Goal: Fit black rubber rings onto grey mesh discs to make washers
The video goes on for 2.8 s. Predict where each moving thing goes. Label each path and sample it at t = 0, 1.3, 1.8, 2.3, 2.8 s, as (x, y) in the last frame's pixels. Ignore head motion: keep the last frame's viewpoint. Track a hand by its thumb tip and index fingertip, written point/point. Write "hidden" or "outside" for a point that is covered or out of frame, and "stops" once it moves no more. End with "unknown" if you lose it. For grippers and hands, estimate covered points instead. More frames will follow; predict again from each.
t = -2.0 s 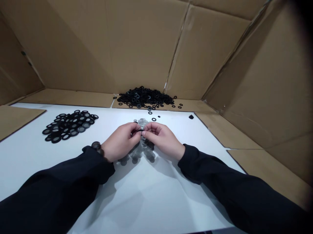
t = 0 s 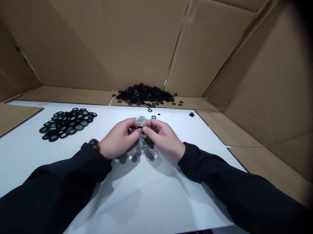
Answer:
right hand: (143, 128)/(143, 131) (145, 131)/(147, 134) (144, 130)/(146, 132) (142, 135)/(144, 127) (144, 139)/(139, 127)

